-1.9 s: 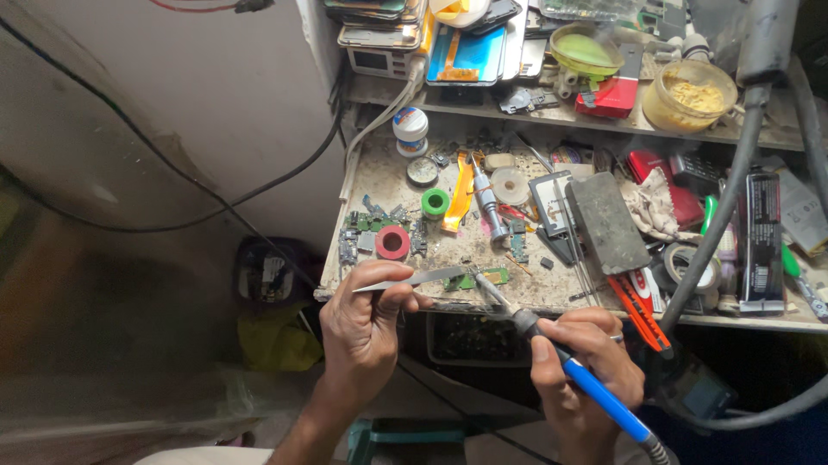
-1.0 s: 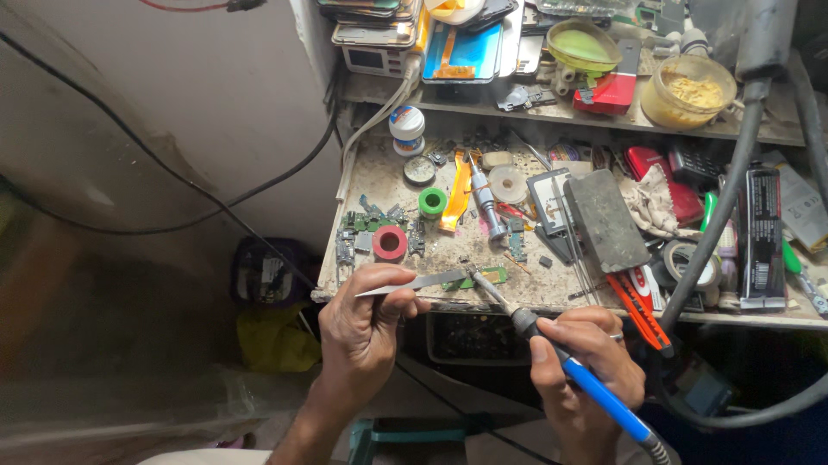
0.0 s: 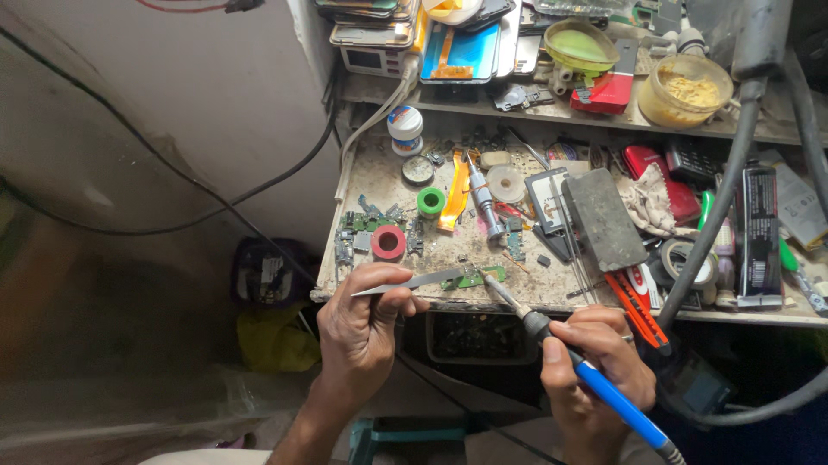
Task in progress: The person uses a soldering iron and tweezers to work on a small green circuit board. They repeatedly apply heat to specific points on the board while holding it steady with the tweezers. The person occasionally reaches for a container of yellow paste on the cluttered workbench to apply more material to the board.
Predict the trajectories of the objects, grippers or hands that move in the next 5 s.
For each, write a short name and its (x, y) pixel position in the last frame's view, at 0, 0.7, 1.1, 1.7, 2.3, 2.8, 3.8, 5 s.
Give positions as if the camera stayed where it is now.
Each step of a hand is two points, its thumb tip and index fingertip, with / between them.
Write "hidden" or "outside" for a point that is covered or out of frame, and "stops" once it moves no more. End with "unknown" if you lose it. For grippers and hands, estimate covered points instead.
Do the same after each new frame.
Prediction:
blue-handled soldering iron: (581, 368) (571, 369) (573, 368) (573, 365) (571, 366) (579, 367) (592, 363) (556, 403)
metal tweezers: (409, 283) (409, 283) (410, 284) (409, 284) (410, 285) (409, 284) (403, 278) (485, 376)
left hand: (404, 291)/(407, 279) (404, 291)/(407, 281) (405, 290)/(406, 280) (405, 294)/(408, 281) (405, 292)/(406, 281) (405, 291)/(406, 280) (390, 273)/(403, 268) (477, 376)/(498, 304)
right hand: (547, 342)/(563, 325) (534, 342)/(549, 324) (536, 341)/(550, 324) (536, 339)/(550, 319) (534, 340)/(547, 320) (543, 339)/(557, 319) (559, 334)/(570, 318) (492, 390)/(514, 368)

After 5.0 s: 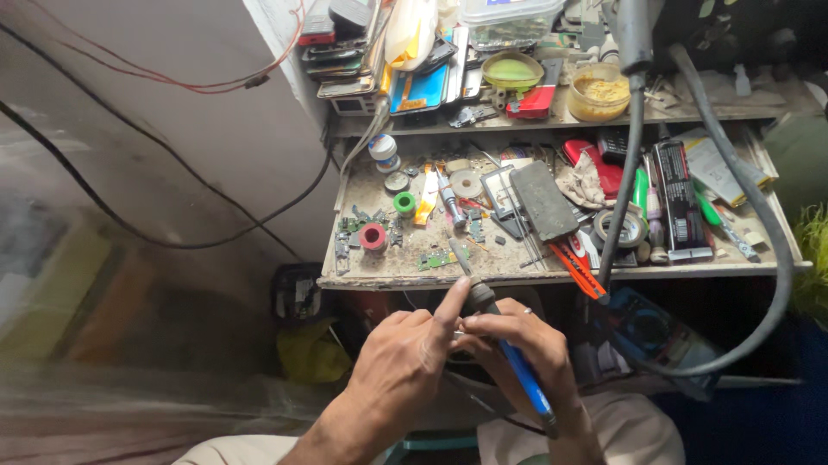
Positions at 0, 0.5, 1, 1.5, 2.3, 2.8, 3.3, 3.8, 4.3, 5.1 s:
blue-handled soldering iron: (507, 346) (546, 334) (539, 327) (537, 317) (542, 316) (542, 316) (534, 327) stops
metal tweezers: (455, 335) (438, 317) (424, 292) (385, 239) (380, 248) (384, 250) (392, 254) stops
left hand: (452, 339)/(457, 274) (438, 348)/(414, 305) (440, 305)/(441, 286) (411, 245)/(396, 235) (403, 248)/(397, 241) (404, 252)/(402, 248) (413, 253)/(407, 252) stops
right hand: (459, 344)/(469, 319) (496, 329)/(518, 308) (494, 322)/(518, 296) (498, 309)/(518, 292) (503, 309)/(524, 291) (505, 309)/(526, 288) (506, 318)/(516, 289) (499, 314)/(513, 288) (502, 313)/(514, 294) (501, 311)/(512, 297)

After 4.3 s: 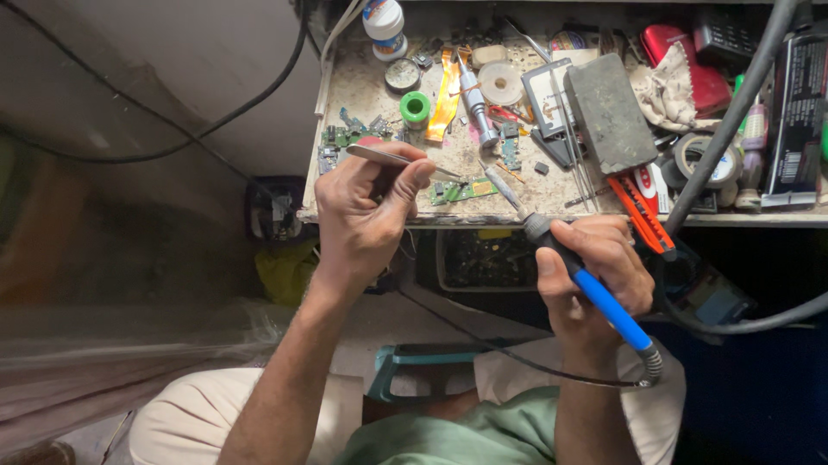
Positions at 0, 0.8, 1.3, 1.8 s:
blue-handled soldering iron: (580, 275) (576, 275) (579, 276) (513, 344)
metal tweezers: (402, 161) (401, 161) (375, 165) (403, 306)
left hand: (430, 165)/(422, 163) (428, 166)/(421, 161) (394, 167)/(394, 161) (435, 316)/(437, 299)
right hand: (539, 248)/(559, 226) (538, 245)/(555, 228) (538, 248)/(557, 226) (451, 319)/(469, 304)

